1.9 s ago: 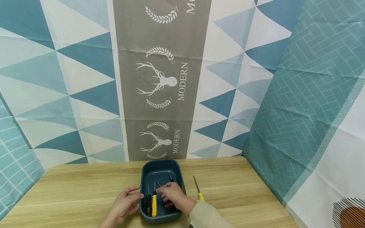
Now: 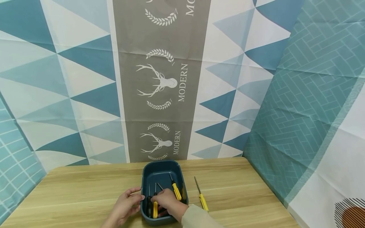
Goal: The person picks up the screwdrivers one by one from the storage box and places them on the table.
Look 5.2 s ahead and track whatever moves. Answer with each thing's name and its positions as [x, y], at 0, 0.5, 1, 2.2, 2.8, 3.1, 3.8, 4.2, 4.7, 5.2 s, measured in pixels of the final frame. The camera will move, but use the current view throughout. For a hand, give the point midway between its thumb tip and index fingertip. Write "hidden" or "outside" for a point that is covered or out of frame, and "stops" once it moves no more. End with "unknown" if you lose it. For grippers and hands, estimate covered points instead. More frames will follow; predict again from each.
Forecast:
yellow screwdriver with black collar: [156, 204] [155, 203] [155, 203] [158, 202] [160, 202] [161, 201] [160, 197] [162, 196] [165, 194] [169, 192]
right hand: [149, 202] [150, 204] [150, 207] [153, 202] [155, 204] [155, 203] [154, 199] [155, 197] [159, 195] [163, 191]

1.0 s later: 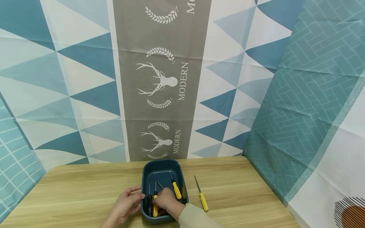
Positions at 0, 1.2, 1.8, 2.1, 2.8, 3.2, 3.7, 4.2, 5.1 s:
yellow screwdriver with black collar: [156, 201] [158, 201] [160, 201] [161, 200] [160, 196] [162, 195] [166, 193] [169, 191] [178, 186]
right hand: [150, 206] [153, 201] [155, 203] [156, 202] [155, 198] [155, 196] [159, 194] [163, 190] [172, 186]

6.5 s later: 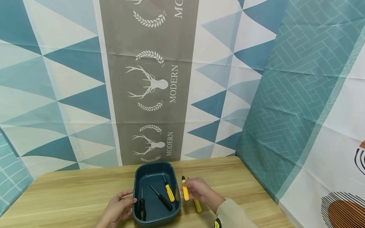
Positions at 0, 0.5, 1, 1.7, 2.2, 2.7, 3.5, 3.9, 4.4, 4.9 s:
yellow screwdriver with black collar: [185, 187] [190, 188] [196, 189] [199, 191] [201, 193] stops
right hand: [179, 186] [185, 186] [191, 188] [194, 191] [195, 194] stops

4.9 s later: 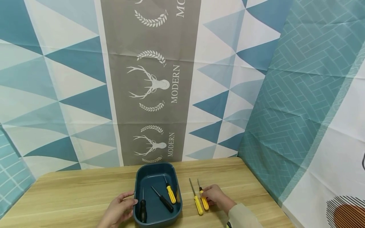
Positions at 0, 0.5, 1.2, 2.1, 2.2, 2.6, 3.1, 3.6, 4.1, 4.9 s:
right hand: [199, 196] [199, 197] [198, 197] [201, 196] [201, 195] [200, 187] [197, 183] [192, 183] [188, 183] [184, 183]

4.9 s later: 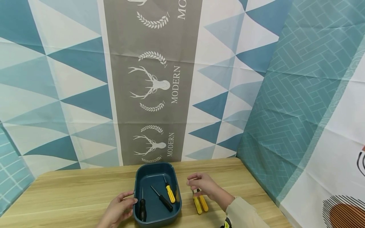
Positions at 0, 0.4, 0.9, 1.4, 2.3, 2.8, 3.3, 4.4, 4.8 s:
right hand: [184, 183] [182, 183] [179, 183] [176, 185] [169, 187] [166, 188] [163, 189] [158, 193] [156, 195]

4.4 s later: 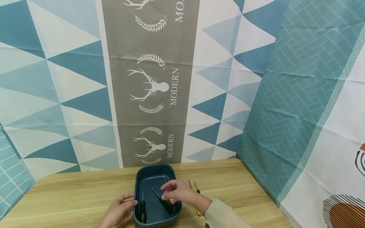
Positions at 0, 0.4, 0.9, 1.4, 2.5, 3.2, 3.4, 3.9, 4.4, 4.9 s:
right hand: [158, 195] [156, 196] [152, 197] [150, 199] [144, 203] [141, 206] [139, 206] [138, 207] stops

